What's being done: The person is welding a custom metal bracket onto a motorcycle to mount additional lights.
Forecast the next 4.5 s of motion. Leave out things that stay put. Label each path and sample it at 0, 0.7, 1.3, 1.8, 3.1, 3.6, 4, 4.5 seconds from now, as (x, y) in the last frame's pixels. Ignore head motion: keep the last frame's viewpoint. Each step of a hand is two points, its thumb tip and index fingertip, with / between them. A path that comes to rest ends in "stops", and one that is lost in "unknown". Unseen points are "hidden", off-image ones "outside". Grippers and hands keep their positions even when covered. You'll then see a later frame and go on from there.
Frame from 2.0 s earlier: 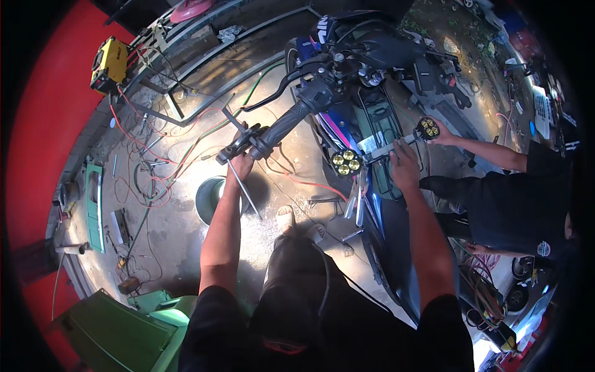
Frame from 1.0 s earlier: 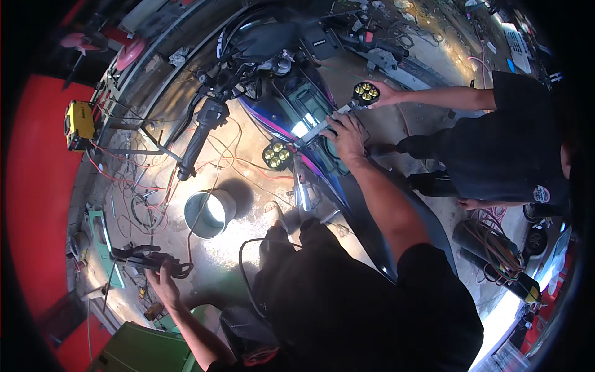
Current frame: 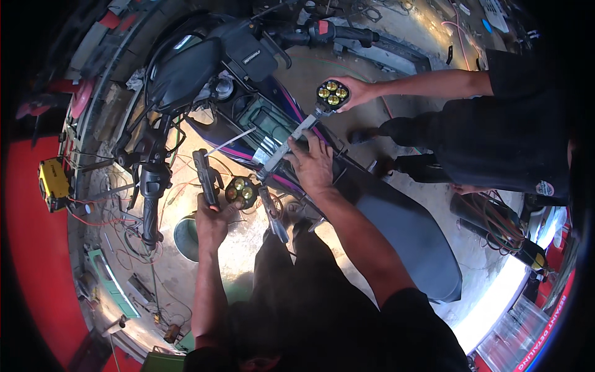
welding electrode holder with rod: (206, 179) (214, 183) (215, 183) (215, 184) (221, 213) (237, 202) stops
left hand: (237, 200)/(217, 200) (248, 201)/(230, 190) (250, 201)/(231, 191) (249, 200)/(230, 189) (227, 238)/(214, 227) (239, 226)/(223, 208) stops

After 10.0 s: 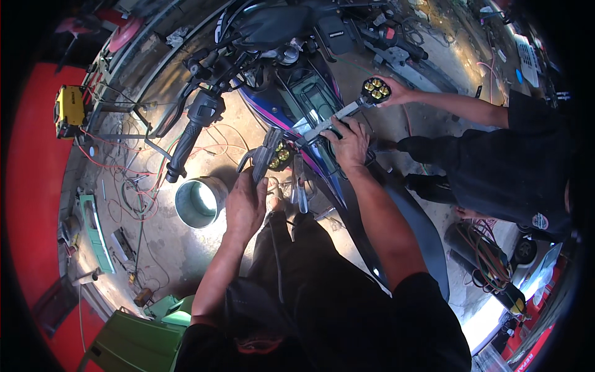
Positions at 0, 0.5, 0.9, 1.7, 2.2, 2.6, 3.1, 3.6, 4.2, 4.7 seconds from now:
welding electrode holder with rod: (264, 155) (270, 157) (272, 156) (272, 156) (271, 156) (272, 156) (276, 158) (271, 157) (274, 157) (281, 163)

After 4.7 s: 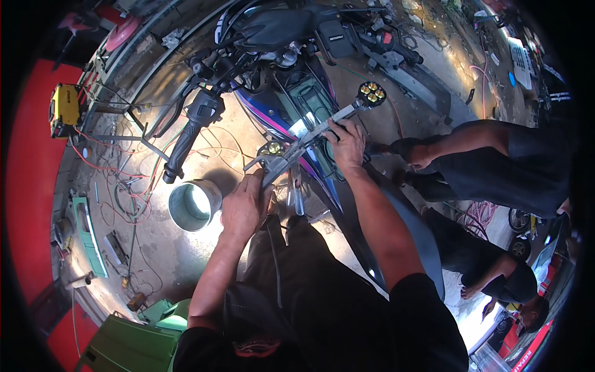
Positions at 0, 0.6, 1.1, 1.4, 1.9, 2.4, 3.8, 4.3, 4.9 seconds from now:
welding electrode holder with rod: (278, 166) (269, 157) (270, 159) (270, 158) (269, 160) (262, 158) (271, 159) (259, 152) (296, 116)
left hand: (271, 183)/(261, 169) (266, 180)/(254, 167) (267, 182)/(255, 167) (267, 181)/(255, 167) (266, 181)/(254, 167) (261, 181)/(250, 167) (268, 180)/(257, 165) (259, 178)/(246, 164) (285, 135)/(278, 116)

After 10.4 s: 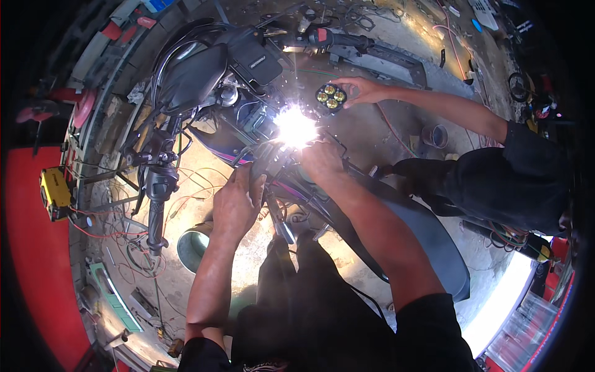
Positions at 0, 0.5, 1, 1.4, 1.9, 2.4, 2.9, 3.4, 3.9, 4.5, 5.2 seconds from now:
welding electrode holder with rod: (263, 158) (251, 159) (255, 157) (255, 158) (263, 159) (262, 158) (264, 157) (257, 155) (265, 157) (234, 196) (241, 196)
left hand: (260, 175)/(248, 163) (249, 181)/(236, 166) (251, 181)/(238, 166) (250, 181)/(238, 166) (255, 181)/(243, 166) (258, 180)/(246, 162) (260, 177)/(247, 163) (252, 178)/(240, 163) (260, 178)/(247, 161) (231, 219)/(218, 204) (237, 221)/(223, 206)

